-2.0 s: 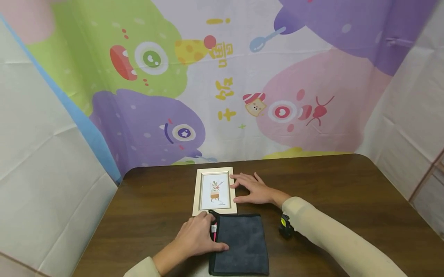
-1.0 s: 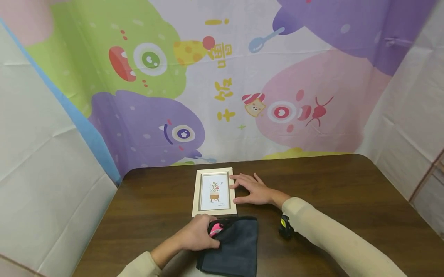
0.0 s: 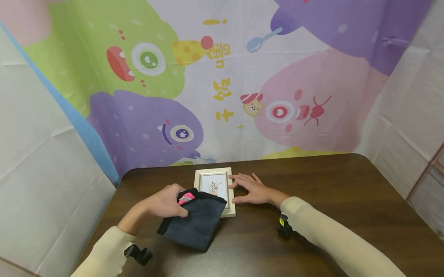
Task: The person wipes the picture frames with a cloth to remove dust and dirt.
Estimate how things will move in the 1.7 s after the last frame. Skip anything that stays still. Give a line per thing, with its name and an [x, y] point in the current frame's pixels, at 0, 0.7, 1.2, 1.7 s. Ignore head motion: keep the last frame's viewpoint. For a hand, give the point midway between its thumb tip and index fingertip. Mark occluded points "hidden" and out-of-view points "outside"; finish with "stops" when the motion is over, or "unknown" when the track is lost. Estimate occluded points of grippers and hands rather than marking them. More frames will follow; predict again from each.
dark gray and pink cloth: [194, 219] [178, 193] [174, 178] [182, 162]
left hand: [187, 206] [171, 184] [172, 170] [173, 164]

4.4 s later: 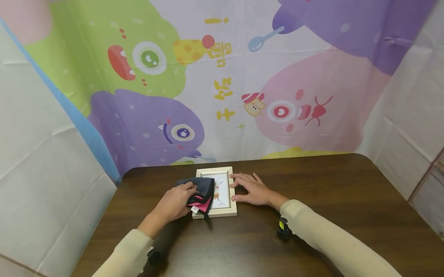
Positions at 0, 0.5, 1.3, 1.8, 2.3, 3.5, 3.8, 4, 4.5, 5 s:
dark gray and pink cloth: [200, 193] [199, 204] [199, 203] [201, 190] [202, 178] [201, 190] [201, 197] [200, 202] [199, 211] [199, 203]
left hand: [194, 196] [193, 207] [193, 205] [192, 189] [193, 177] [193, 189] [192, 197] [192, 202] [189, 210] [191, 201]

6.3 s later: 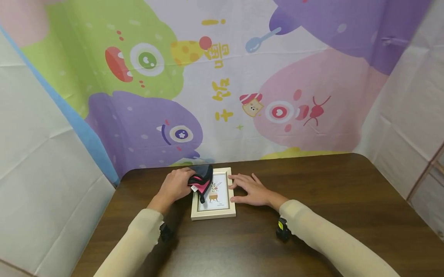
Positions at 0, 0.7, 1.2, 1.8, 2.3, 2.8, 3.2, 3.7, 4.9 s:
dark gray and pink cloth: [201, 178] [193, 171] [190, 173] [193, 175] [193, 180] [192, 189] [192, 197] [189, 210] [190, 195]
left hand: [191, 178] [187, 172] [190, 173] [191, 175] [190, 181] [189, 189] [188, 194] [187, 208] [187, 193]

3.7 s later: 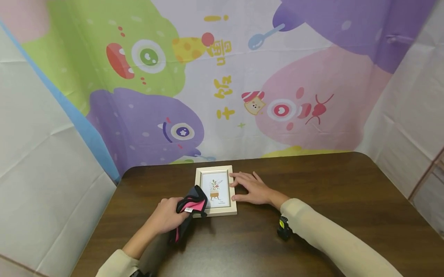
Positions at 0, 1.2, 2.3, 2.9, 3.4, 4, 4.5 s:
dark gray and pink cloth: [190, 208] [191, 193] [194, 172] [195, 173] [195, 174] [193, 179] [191, 191]
left hand: [188, 206] [189, 191] [191, 168] [192, 170] [192, 173] [190, 177] [187, 185]

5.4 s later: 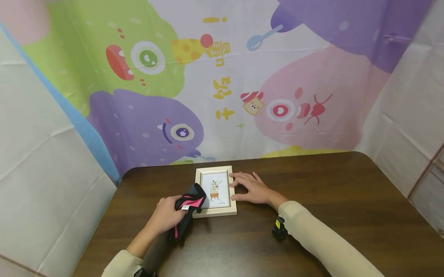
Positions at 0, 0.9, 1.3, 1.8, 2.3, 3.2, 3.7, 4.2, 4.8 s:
dark gray and pink cloth: [189, 205] [190, 194] [191, 186] [193, 178] [194, 173] [185, 178] [183, 174] [180, 180] [186, 202]
left hand: [186, 203] [187, 192] [188, 186] [190, 174] [190, 171] [180, 172] [176, 170] [174, 174] [185, 195]

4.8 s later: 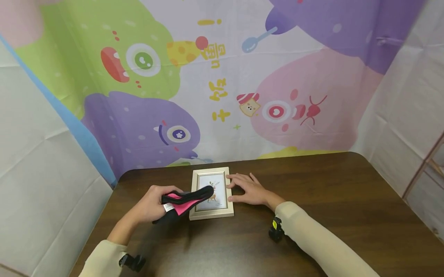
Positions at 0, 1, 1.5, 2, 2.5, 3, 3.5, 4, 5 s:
dark gray and pink cloth: [182, 204] [196, 218] [198, 218] [205, 220] [216, 219] [230, 218] [230, 218] [223, 218] [205, 220]
left hand: [182, 197] [190, 219] [193, 219] [198, 218] [211, 219] [226, 219] [225, 217] [216, 218] [196, 216]

